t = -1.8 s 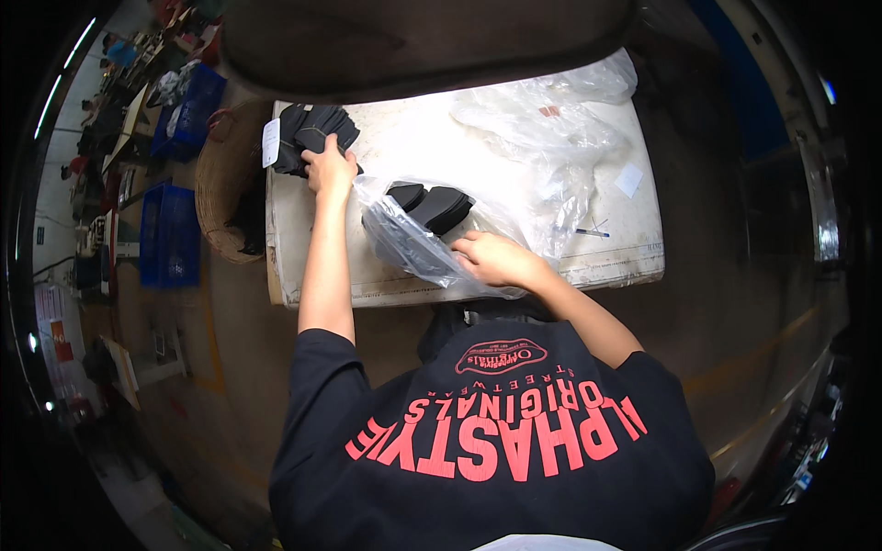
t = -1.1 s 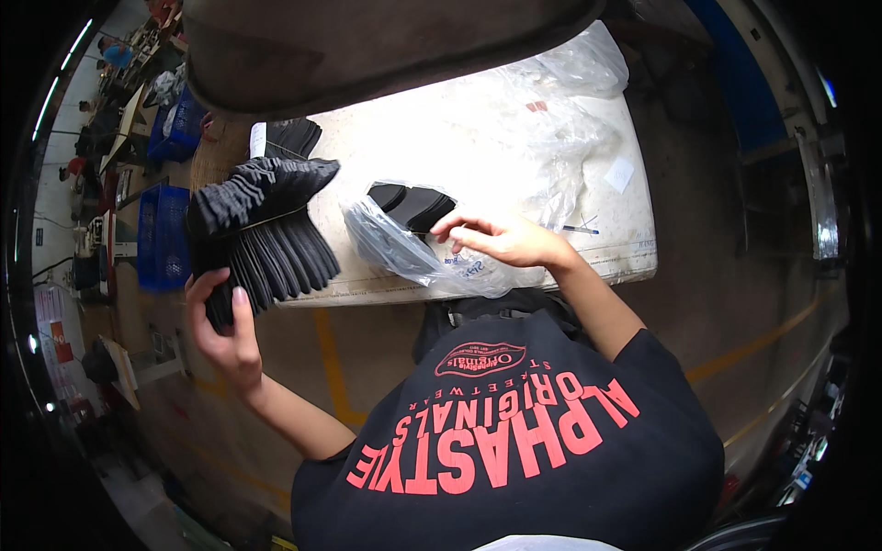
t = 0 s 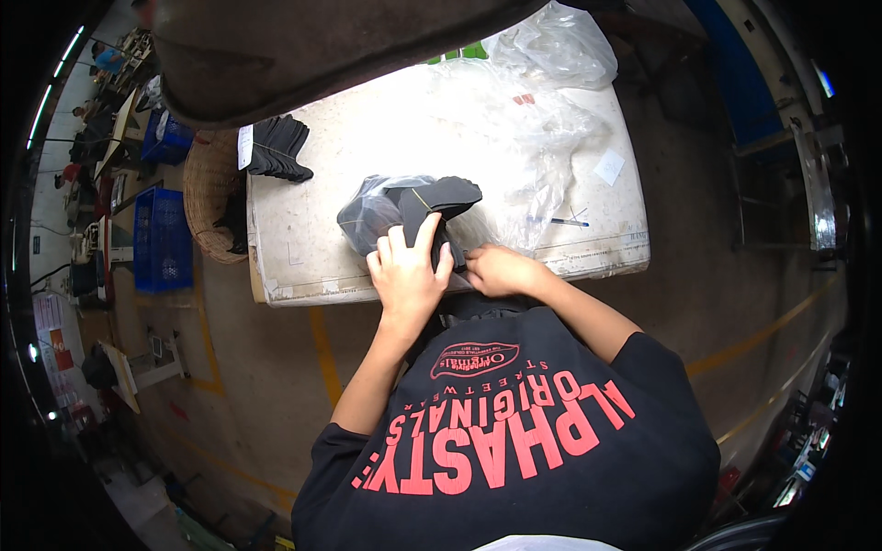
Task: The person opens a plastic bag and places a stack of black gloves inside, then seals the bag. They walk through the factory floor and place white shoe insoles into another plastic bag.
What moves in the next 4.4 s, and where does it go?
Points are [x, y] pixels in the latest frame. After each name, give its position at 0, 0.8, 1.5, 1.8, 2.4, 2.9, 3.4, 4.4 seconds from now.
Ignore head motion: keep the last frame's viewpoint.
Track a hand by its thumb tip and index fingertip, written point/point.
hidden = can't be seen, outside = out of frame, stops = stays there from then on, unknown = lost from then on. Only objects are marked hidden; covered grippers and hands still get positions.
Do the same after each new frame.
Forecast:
banded stack of black fabric pieces: [433, 214] [458, 208] [414, 215] [420, 209] [429, 212] [433, 218] [434, 208] [415, 209]
clear plastic bag: [386, 220] [381, 224] [407, 246] [433, 248] [431, 258] [427, 262] [427, 252] [405, 235]
left hand: [445, 247]/[433, 214] [461, 234]/[439, 191] [428, 225]/[403, 220] [432, 208]/[406, 203] [458, 226]/[436, 194] [452, 236]/[425, 216] [450, 224]/[428, 206] [269, 172]/[263, 175]
right hand: [466, 276]/[473, 273] [464, 227]/[463, 208] [478, 187]/[479, 188] [499, 194]/[490, 199] [499, 215]/[500, 203] [486, 238]/[492, 235] [499, 216]/[496, 223] [440, 258]/[426, 250]

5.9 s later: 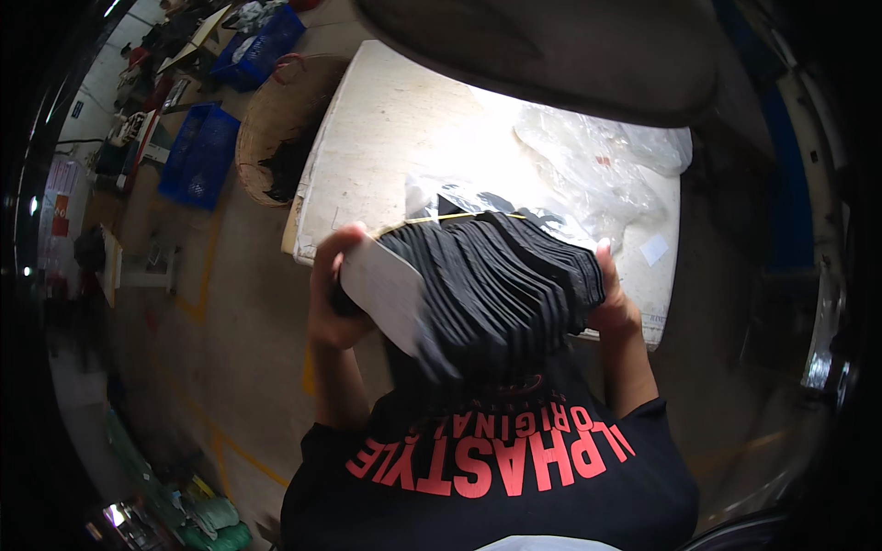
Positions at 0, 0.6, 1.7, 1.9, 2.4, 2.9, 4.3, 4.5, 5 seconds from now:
banded stack of black fabric pieces with white label: [475, 292] [543, 273] [478, 231] [476, 229] [475, 238] stops
clear plastic bag: [475, 202] [475, 202] [481, 286] [489, 289] [501, 270] [497, 259] [524, 281] [513, 274] [491, 269]
left hand: [378, 306]/[353, 230] [452, 264]/[451, 240] [424, 298]/[441, 286] [432, 313]/[459, 302] [395, 295]/[422, 286] [403, 214]/[399, 190] [426, 275]/[452, 248] [473, 304]/[495, 277] [384, 237]/[392, 241]
right hand: [581, 257]/[545, 249] [602, 277]/[591, 234] [522, 291]/[549, 216] [518, 291]/[546, 222] [551, 282]/[563, 278] [569, 232]/[589, 227] [606, 222]/[608, 207] [543, 196]/[538, 180] [527, 210]/[529, 197]

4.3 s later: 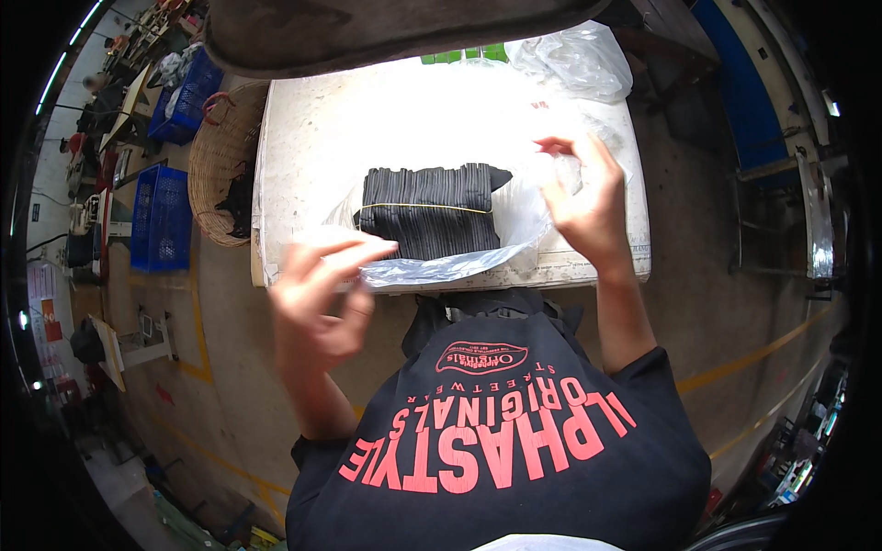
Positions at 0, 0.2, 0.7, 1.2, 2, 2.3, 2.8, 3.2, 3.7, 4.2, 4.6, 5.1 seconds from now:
clear plastic bag: [441, 255] [446, 245] [417, 249] [420, 264] [407, 275] [405, 273] [412, 266] [416, 263] [415, 246] [415, 235] [416, 242] [410, 245]
left hand: [365, 273]/[379, 240] [431, 287]/[443, 254] [321, 247]/[329, 248] [399, 243]/[405, 239] [378, 249]/[381, 268] [389, 250]/[375, 251] [405, 317]/[364, 206] [403, 310]/[365, 213] [370, 258]/[386, 262] [394, 256]/[393, 261] [401, 251]/[395, 231] [414, 257]/[397, 216]
right hand: [543, 164]/[540, 148] [472, 158]/[463, 143] [456, 176]/[455, 163] [427, 239]/[423, 222] [407, 286]/[381, 235] [412, 257]/[402, 245] [401, 275]/[398, 264] [392, 284]/[400, 280] [411, 228]/[408, 238] [394, 273]/[392, 241] [419, 249]/[415, 245] [417, 263]/[410, 252]

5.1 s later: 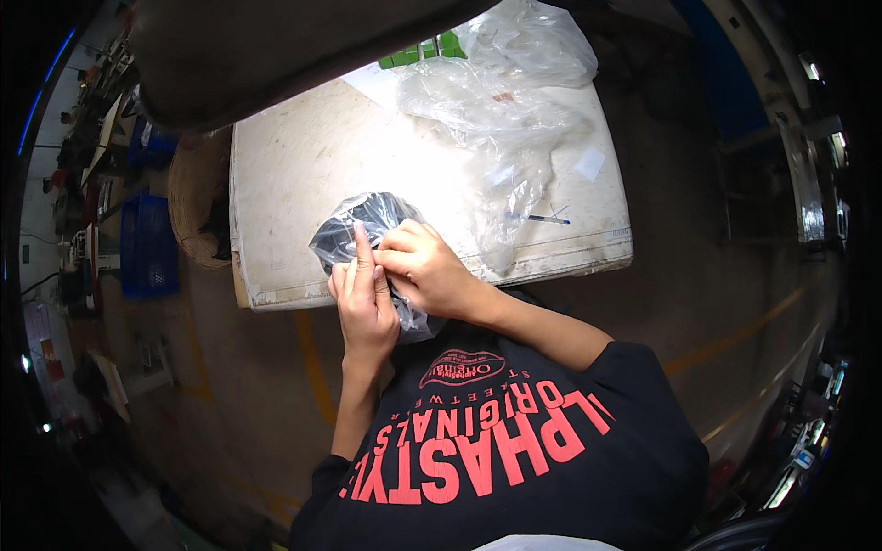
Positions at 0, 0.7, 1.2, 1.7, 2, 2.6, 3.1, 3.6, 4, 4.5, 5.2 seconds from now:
clear plastic bag: [375, 258] [434, 240] [469, 245] [476, 243] [476, 240] [471, 242] [463, 246] [480, 239] [485, 238] [480, 246] [475, 236]
left hand: [381, 269]/[359, 230] [433, 274]/[415, 245] [446, 257]/[425, 257] [469, 261]/[441, 255] [458, 251]/[453, 234] [463, 250]/[461, 239] [432, 240]/[434, 250] [445, 248]/[446, 256] [466, 260]/[462, 273] [449, 258]/[448, 273] [466, 264]/[470, 258]
right hand: [384, 275]/[377, 264] [434, 251]/[431, 248] [466, 253]/[452, 250] [488, 245]/[467, 239] [484, 247]/[484, 238] [481, 244]/[494, 234] [482, 261]/[487, 253] [490, 251]/[498, 247] [490, 261]/[497, 257] [500, 256]/[513, 252] [480, 265]/[484, 251]

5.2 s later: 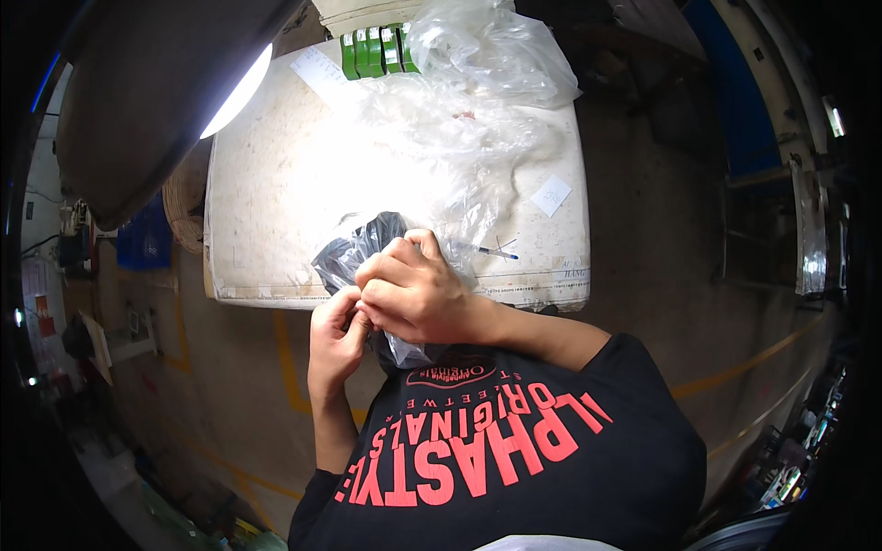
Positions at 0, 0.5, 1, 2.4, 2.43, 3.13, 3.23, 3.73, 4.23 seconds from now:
left hand: [369, 302]/[375, 297] [354, 294]/[356, 299] [344, 290]/[348, 289] [373, 298]/[371, 282] [373, 296]/[371, 285] [368, 297]/[367, 291] [370, 298]/[366, 292] [373, 294]/[360, 289] [369, 294]/[369, 287]
right hand: [368, 311]/[372, 298] [374, 309]/[373, 291] [373, 302]/[368, 290] [379, 294]/[378, 294] [380, 293]/[378, 294] [380, 298]/[377, 292] stops

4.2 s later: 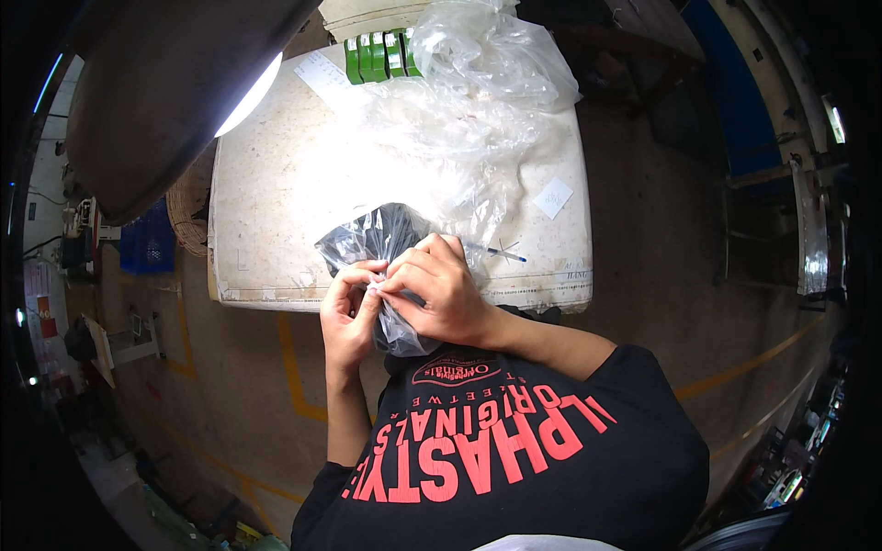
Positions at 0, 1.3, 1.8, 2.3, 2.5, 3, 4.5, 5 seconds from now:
banded stack of black fabric pieces with white label: [376, 248] [376, 248] [396, 283] [397, 285] [405, 282] [394, 279] hidden hidden
clear plastic bag: [384, 273] [380, 279] [397, 286] [400, 287] [414, 275] [409, 266] [466, 277] [458, 272]
blue pen: [504, 255] [504, 255] [507, 250] [509, 247] [519, 204] [455, 230] [519, 212] [521, 211]
left hand: [376, 287]/[377, 280] [362, 277]/[361, 284] [365, 288]/[354, 281] [374, 295]/[356, 294] [361, 294]/[352, 299] [351, 323]/[352, 330] [449, 273]/[442, 269] [448, 263]/[440, 253]
right hand: [388, 293]/[393, 289] [393, 313]/[403, 308] [473, 259]/[479, 252] [532, 262]/[530, 256] [534, 231]/[536, 225] [480, 251]/[475, 240] [521, 224]/[526, 222] [528, 229]/[531, 224]

